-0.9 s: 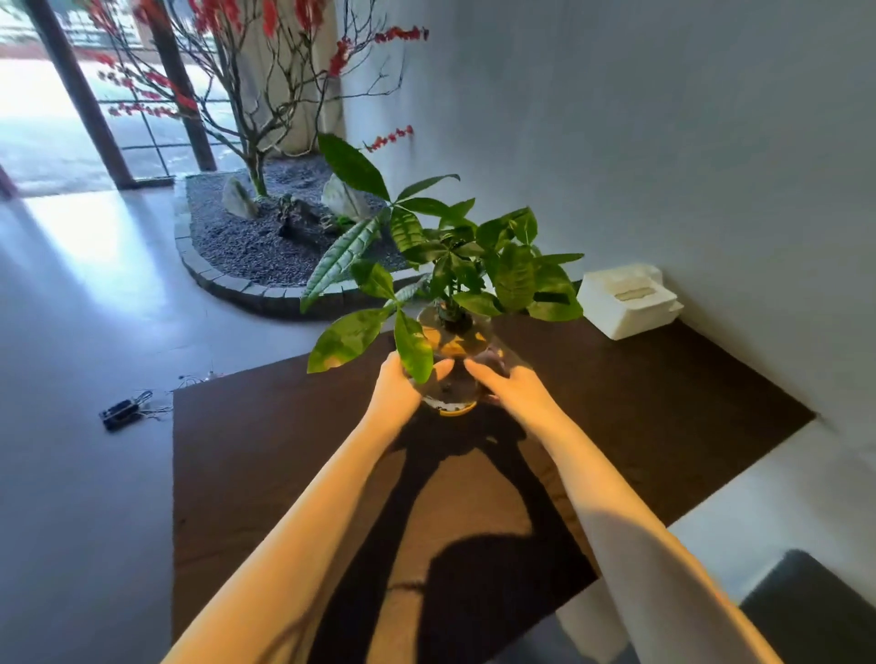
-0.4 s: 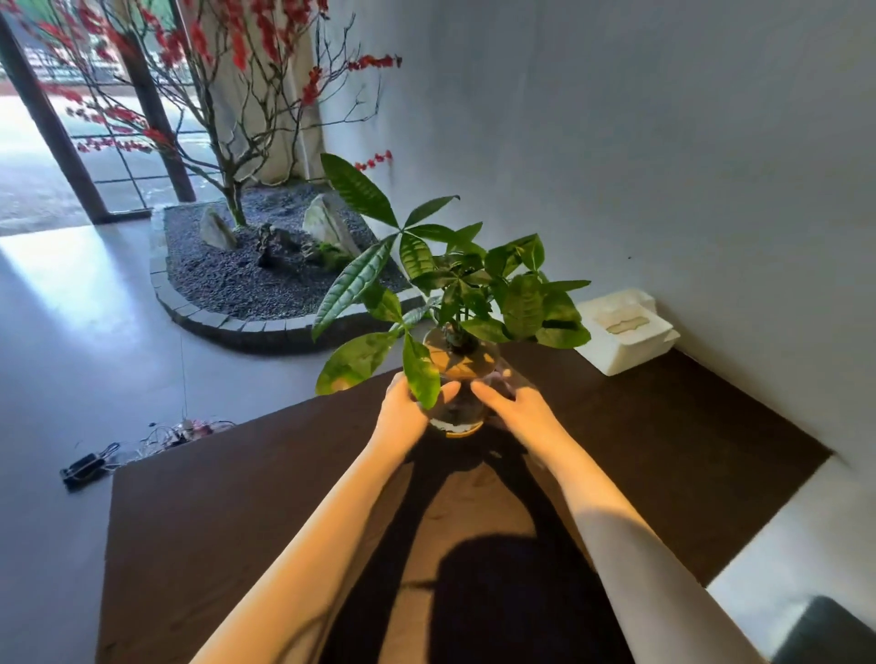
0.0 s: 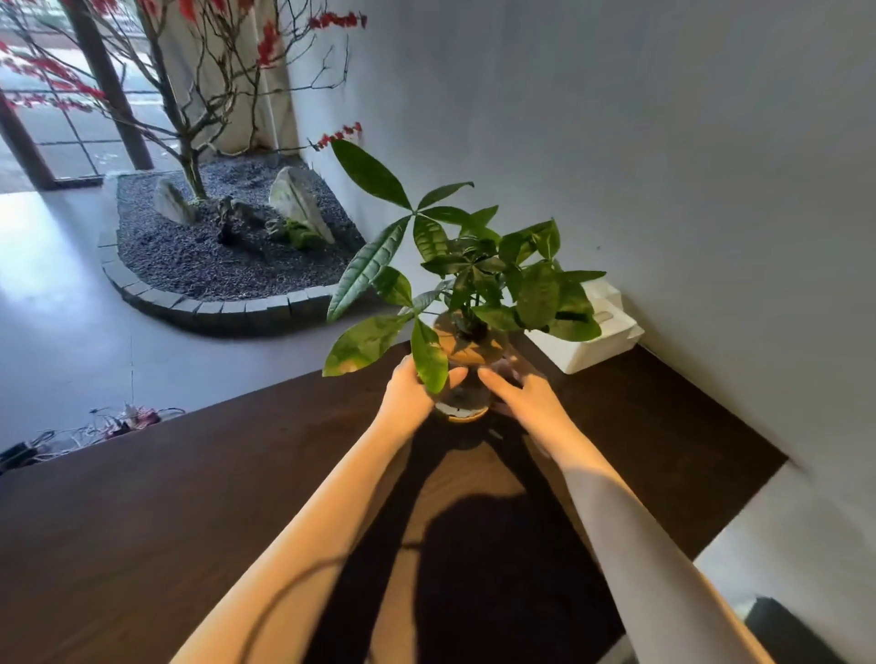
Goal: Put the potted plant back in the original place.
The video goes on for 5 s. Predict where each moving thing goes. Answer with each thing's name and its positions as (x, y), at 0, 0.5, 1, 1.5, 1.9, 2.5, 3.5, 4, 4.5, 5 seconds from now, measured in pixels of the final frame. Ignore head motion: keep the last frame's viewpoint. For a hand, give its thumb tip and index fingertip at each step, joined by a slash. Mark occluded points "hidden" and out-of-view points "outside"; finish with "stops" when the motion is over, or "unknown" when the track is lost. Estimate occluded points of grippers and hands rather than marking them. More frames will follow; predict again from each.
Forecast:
potted green plant: (469, 311) (628, 300) (761, 317) (767, 331) (739, 325) (729, 342) (737, 346) stops
cream tissue box organizer: (594, 337) (594, 337) (594, 337) (594, 337) (594, 337) (594, 337) (594, 337) (595, 323) (578, 326) (572, 338)
left hand: (465, 372)/(461, 353) (622, 356)/(605, 333) (752, 368)/(712, 353) (756, 373)/(724, 347) (705, 358)/(712, 340) (702, 370)/(699, 356) (648, 348)/(653, 347) (579, 331)/(560, 334) (559, 328)/(550, 327) (541, 336)/(512, 350)
right hand: (478, 371)/(474, 363) (625, 360)/(619, 342) (743, 375)/(751, 357) (741, 379)/(749, 370) (714, 365)/(732, 357) (707, 377)/(726, 377) (691, 376)/(678, 378) (641, 312)/(637, 316) (617, 319)/(620, 321) (624, 358)/(635, 356)

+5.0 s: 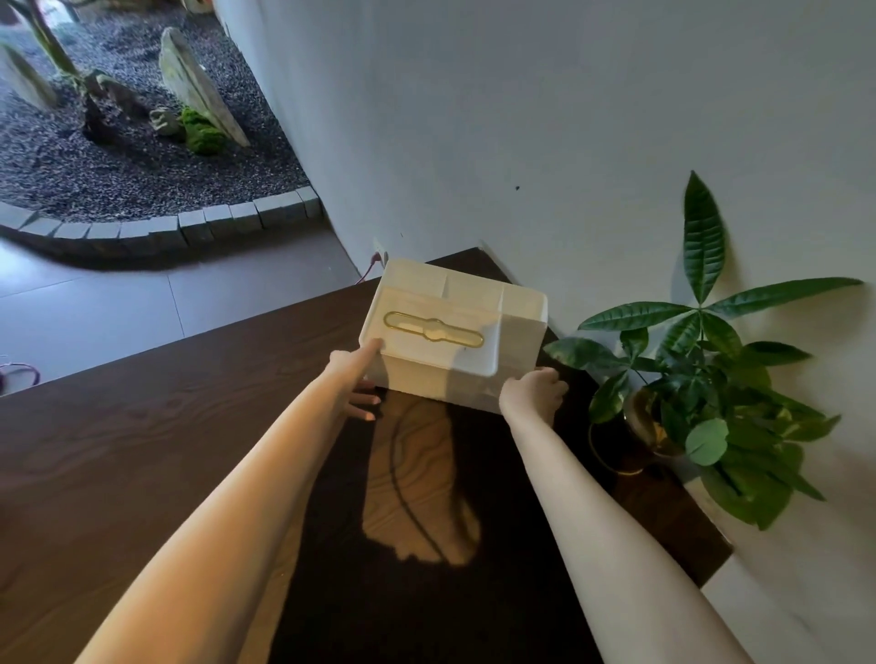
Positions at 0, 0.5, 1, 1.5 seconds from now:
cream tissue box organizer: (452, 337) (482, 327) (510, 320) (513, 317)
left hand: (382, 344)/(350, 357) (423, 319)/(399, 312) (462, 292)/(439, 288) (463, 299)/(447, 296)
right hand: (518, 381)/(539, 375) (533, 413)/(526, 399) (524, 410)/(530, 401) (526, 392)/(530, 395)

